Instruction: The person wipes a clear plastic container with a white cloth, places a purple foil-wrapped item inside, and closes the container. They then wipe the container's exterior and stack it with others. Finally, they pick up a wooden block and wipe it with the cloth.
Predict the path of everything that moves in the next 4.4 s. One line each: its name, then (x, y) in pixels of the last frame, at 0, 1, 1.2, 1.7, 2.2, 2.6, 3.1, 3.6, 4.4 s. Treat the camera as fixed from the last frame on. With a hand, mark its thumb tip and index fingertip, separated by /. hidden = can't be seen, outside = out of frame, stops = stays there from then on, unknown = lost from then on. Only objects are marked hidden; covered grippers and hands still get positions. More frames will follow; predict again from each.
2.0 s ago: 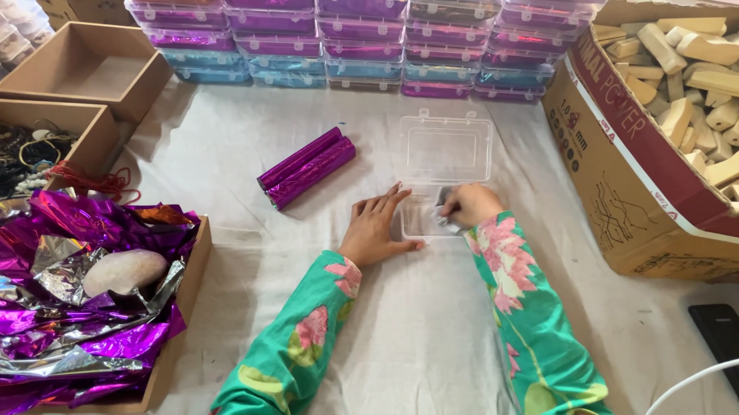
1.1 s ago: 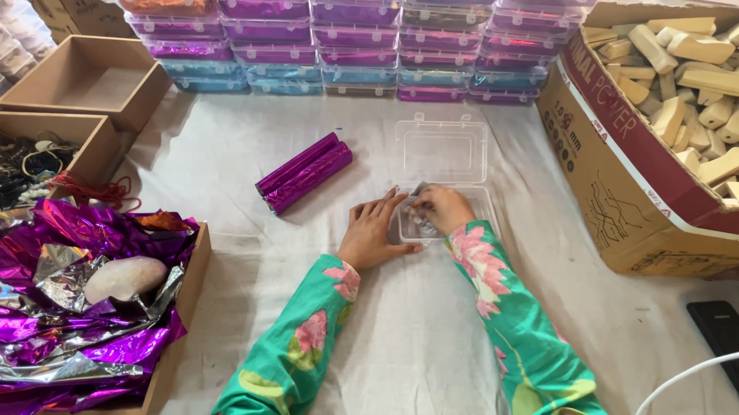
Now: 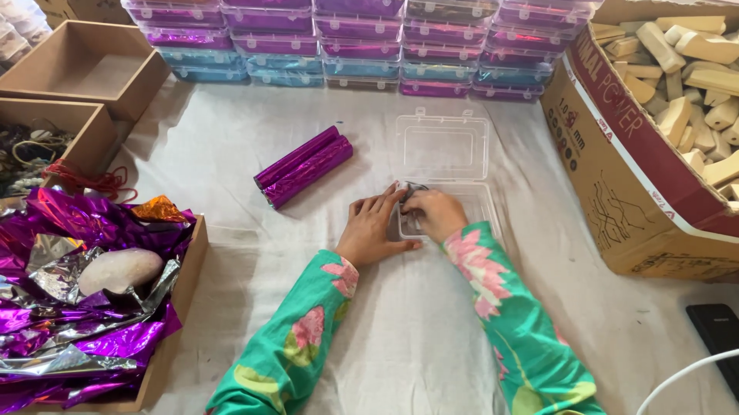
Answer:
clear plastic container with hinged lid: (446, 209) (444, 208) (442, 206) (444, 206) (441, 205) (441, 205) (444, 206) (427, 203) (422, 204)
white cloth: (411, 203) (417, 220) (448, 218) (409, 220) (456, 212) (433, 211) (516, 197) (534, 207) (534, 207)
left hand: (418, 248)/(402, 188) (417, 248)/(401, 189) (416, 247)/(401, 188) (416, 246)/(403, 187) (417, 245)/(399, 186) (416, 244)/(400, 185) (417, 244)/(402, 186) (396, 235)/(376, 172) (315, 178)/(309, 156)
right hand: (418, 213)/(410, 209) (421, 231)/(413, 230) (461, 230)/(451, 230) (418, 225)/(407, 223) (467, 219)/(456, 215) (445, 217)/(433, 209) (519, 197)/(510, 178) (472, 202)/(468, 180) (464, 204)/(454, 181)

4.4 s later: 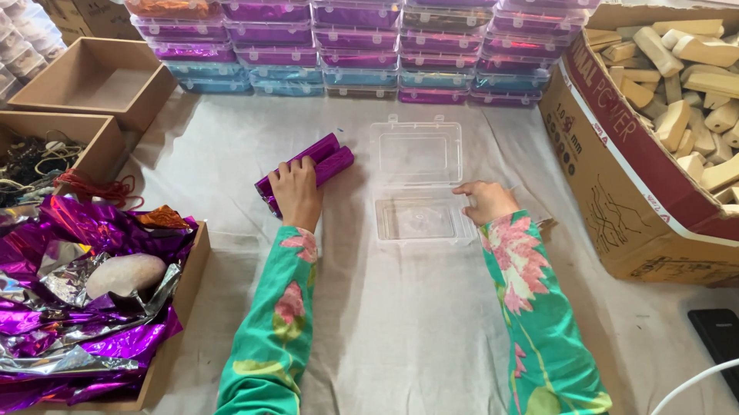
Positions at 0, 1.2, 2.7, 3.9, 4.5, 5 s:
purple foil roll: (314, 179) (404, 159) (416, 172) (422, 230) stops
left hand: (315, 188)/(309, 167) (406, 168)/(377, 146) (394, 167)/(390, 149) (401, 229)/(397, 220) (399, 234)/(394, 216) (415, 257)/(403, 238)
right hand: (464, 213)/(454, 190) (422, 187)/(420, 169) (444, 172)/(440, 169) (445, 221)/(442, 216) (443, 232)/(441, 222) (442, 230)/(440, 220)

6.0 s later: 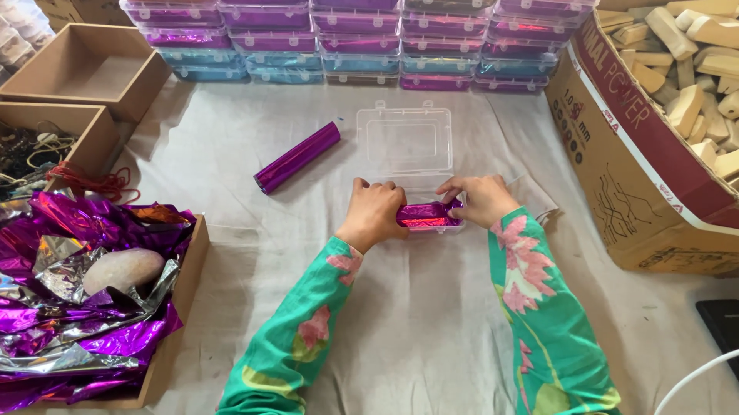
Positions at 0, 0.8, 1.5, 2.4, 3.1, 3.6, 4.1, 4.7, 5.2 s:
left hand: (405, 232)/(398, 209) (411, 226)/(407, 199) (412, 226)/(409, 194) (395, 197)/(387, 193) (413, 227)/(404, 197) (411, 231)/(403, 200) (411, 232)/(401, 193) (336, 163)/(330, 141) (302, 172)/(295, 151)
right hand: (452, 215)/(438, 192) (460, 204)/(450, 191) (438, 230)/(430, 200) (436, 229)/(429, 197) (436, 230)/(430, 198) (464, 211)/(451, 187) (436, 205)/(439, 189) (437, 200)/(445, 190) (418, 213)/(424, 196)

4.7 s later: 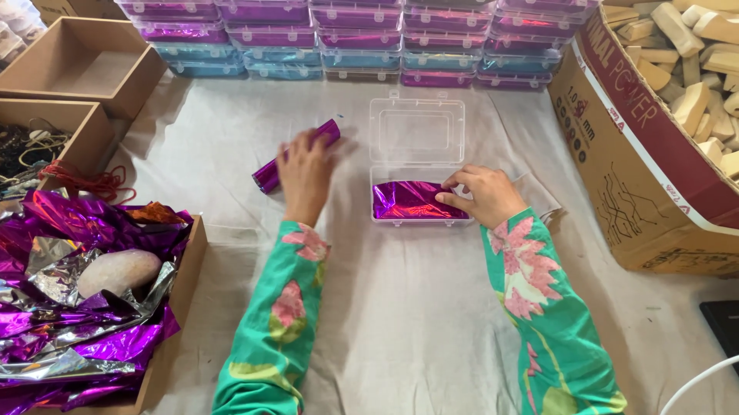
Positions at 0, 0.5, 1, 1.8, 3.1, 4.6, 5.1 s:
purple foil roll: (297, 156) (301, 153) (329, 135) (413, 152) (424, 187) stops
left hand: (336, 160)/(330, 137) (302, 169)/(295, 147) (332, 154)/(316, 139) (416, 162)/(408, 146) (404, 189)/(402, 175) (402, 190)/(398, 181) (403, 185)/(397, 179)
right hand: (440, 197)/(448, 188) (420, 211)/(426, 194) (415, 228)/(424, 198) (424, 180)/(429, 166) (444, 190)/(441, 177) (439, 186)/(443, 180) (443, 176)/(445, 168)

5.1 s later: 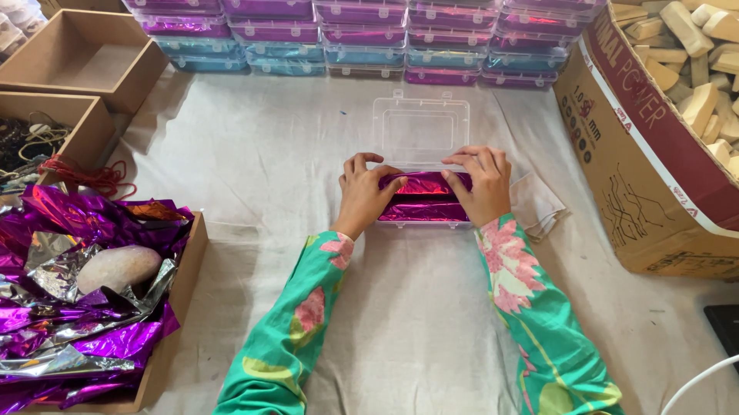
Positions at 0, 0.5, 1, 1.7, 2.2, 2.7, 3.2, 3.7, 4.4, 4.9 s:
left hand: (405, 181)/(399, 174) (405, 184)/(395, 170) (399, 184)/(393, 175) (384, 179)/(391, 169) (383, 178)/(387, 161) (403, 178)/(402, 173) (394, 176)/(393, 167) (389, 179)/(388, 171) (389, 175)/(383, 177) (359, 161)/(365, 161)
right hand: (445, 172)/(447, 163) (428, 195)/(431, 177) (426, 195)/(428, 175) (456, 186)/(451, 175) (460, 186)/(457, 175) (458, 186)/(447, 175) (452, 179)/(450, 172) (455, 179)/(472, 152) (461, 181)/(469, 153) (471, 174)/(466, 162)

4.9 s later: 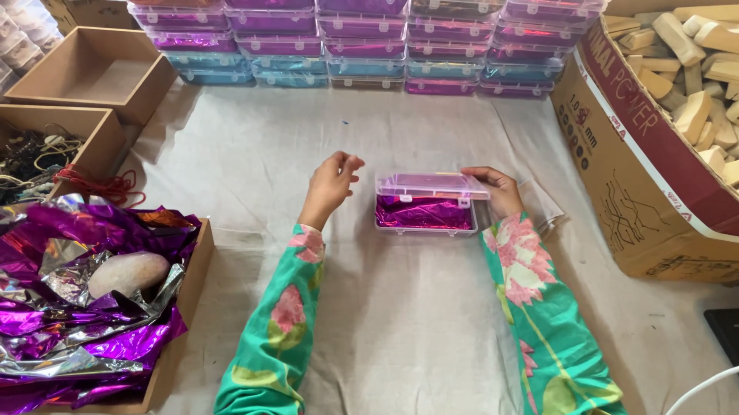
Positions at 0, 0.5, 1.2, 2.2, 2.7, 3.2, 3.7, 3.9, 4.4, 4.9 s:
left hand: (361, 168)/(366, 168) (388, 183)/(371, 163) (384, 190)/(375, 166) (425, 239)/(418, 174) (418, 249)/(417, 175) (418, 249)/(417, 176) (416, 249)/(416, 177) (417, 249)/(416, 177) (410, 234)/(410, 195) (410, 233)/(412, 194)
right hand: (470, 181)/(465, 170) (480, 187)/(466, 171) (466, 189)/(462, 166) (452, 236)/(434, 190) (448, 240)/(435, 190) (445, 243)/(436, 187) (443, 245)/(435, 187) (444, 244)/(436, 187) (436, 248)/(433, 188) (437, 247)/(437, 190)

